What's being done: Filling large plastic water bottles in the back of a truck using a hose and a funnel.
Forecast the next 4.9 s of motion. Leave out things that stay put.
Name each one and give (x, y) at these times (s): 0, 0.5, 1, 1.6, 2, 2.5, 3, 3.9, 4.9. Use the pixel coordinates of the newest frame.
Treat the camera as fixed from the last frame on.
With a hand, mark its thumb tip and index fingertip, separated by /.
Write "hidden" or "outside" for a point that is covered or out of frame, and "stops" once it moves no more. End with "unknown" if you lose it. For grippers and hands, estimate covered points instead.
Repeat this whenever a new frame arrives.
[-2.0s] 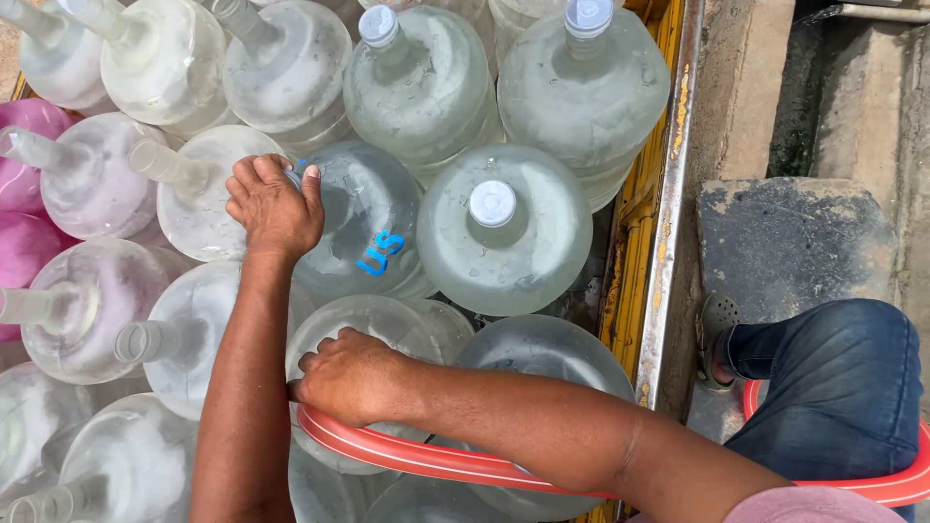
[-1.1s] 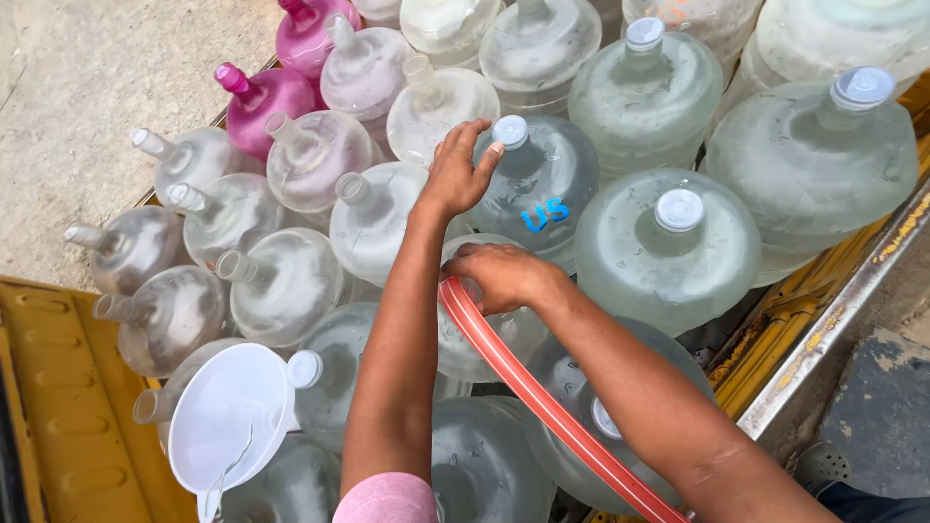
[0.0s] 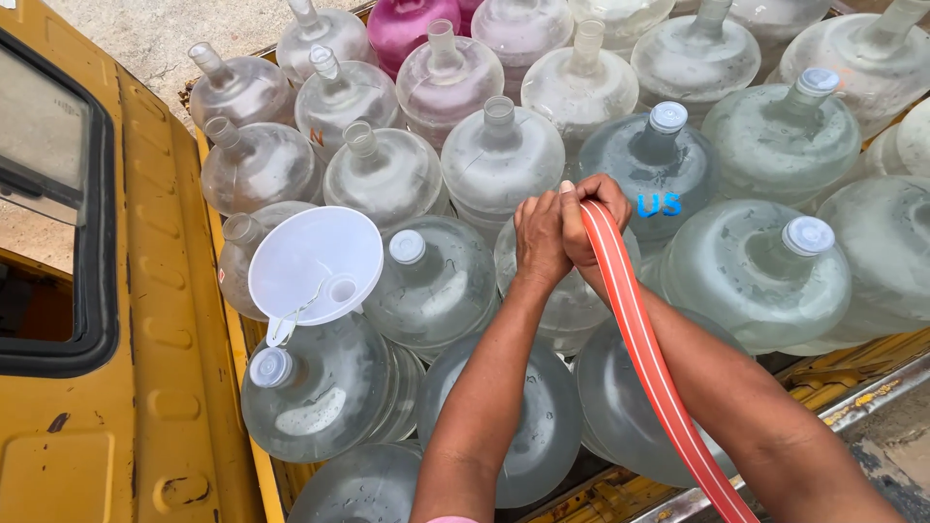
red hose with white stripes: (650, 363) (665, 341) (668, 342) (653, 341) (642, 344) (647, 334) (645, 331) (658, 338) (664, 338)
right hand: (565, 189)/(578, 201) (572, 183)/(583, 196) (570, 178)/(579, 196) (561, 186)/(577, 197) (558, 191)/(571, 192) (560, 184)/(575, 186) (553, 185)/(567, 183) (559, 178)/(568, 185) (562, 171)/(577, 169)

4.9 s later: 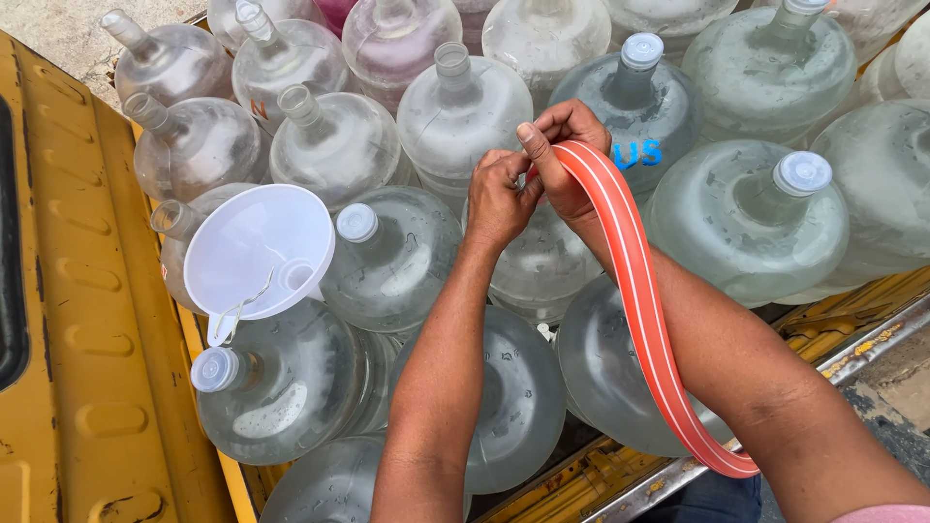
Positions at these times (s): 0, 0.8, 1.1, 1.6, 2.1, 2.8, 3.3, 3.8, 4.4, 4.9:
right hand: (525, 129)/(541, 127) (510, 147)/(531, 138) (510, 151)/(529, 152) (512, 147)/(531, 156) (510, 147)/(529, 157) (508, 146)/(528, 156) (518, 136)/(535, 148) (524, 126)/(541, 140) stops

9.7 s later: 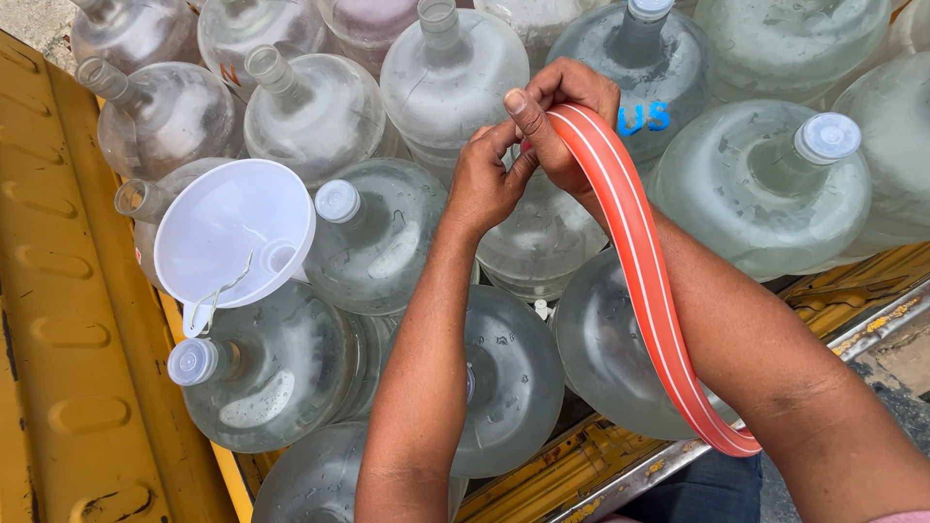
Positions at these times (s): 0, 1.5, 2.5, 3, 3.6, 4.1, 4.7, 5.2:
left hand: (544, 152)/(537, 129) (544, 155)/(539, 125) (543, 158)/(538, 129) (546, 156)/(543, 133) (542, 158)/(537, 135) (473, 291)/(473, 262) (477, 289)/(481, 287) (474, 292)/(480, 291)

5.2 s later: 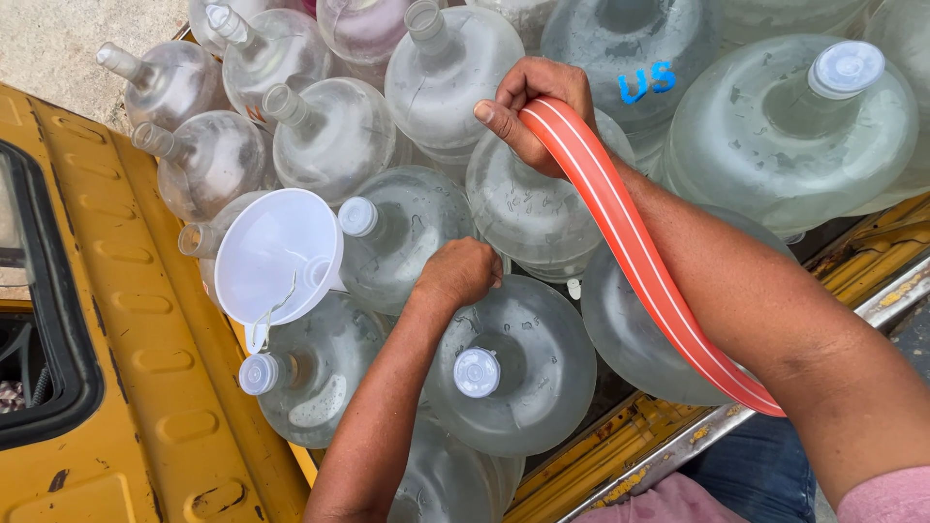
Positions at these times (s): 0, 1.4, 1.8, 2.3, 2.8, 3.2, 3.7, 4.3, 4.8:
left hand: (491, 281)/(497, 280) (481, 159)/(499, 148) (535, 134)/(525, 98) (531, 137)/(524, 113) (534, 134)/(526, 109) (520, 136)/(526, 117) (526, 135)/(524, 116) stops
right hand: (478, 110)/(507, 112) (485, 104)/(514, 106) (492, 96)/(516, 99) (497, 91)/(517, 90) (498, 88)/(516, 81) (480, 106)/(492, 78) (482, 98)/(479, 97) (483, 106)/(474, 103) (483, 108)/(473, 102)

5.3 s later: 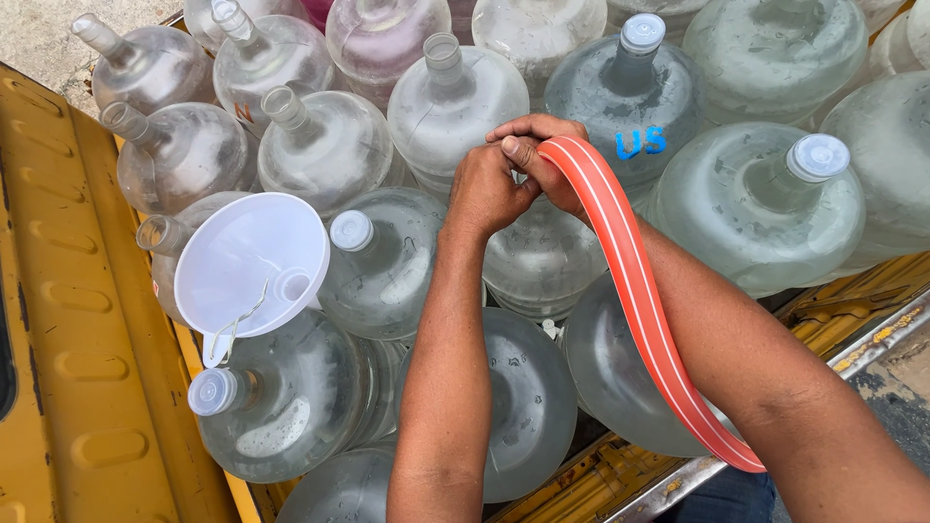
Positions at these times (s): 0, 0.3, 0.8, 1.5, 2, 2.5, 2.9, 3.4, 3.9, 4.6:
left hand: (540, 181)/(541, 155) (538, 182)/(540, 156) (537, 180)/(541, 154) (536, 180)/(540, 154) (527, 184)/(542, 161) (525, 186)/(514, 179) (535, 189)/(524, 175) stops
right hand: (509, 143)/(496, 137) (508, 143)/(495, 137) (507, 144)/(495, 137) (506, 145)/(494, 138) (502, 153)/(526, 129) (508, 144)/(527, 142) stops

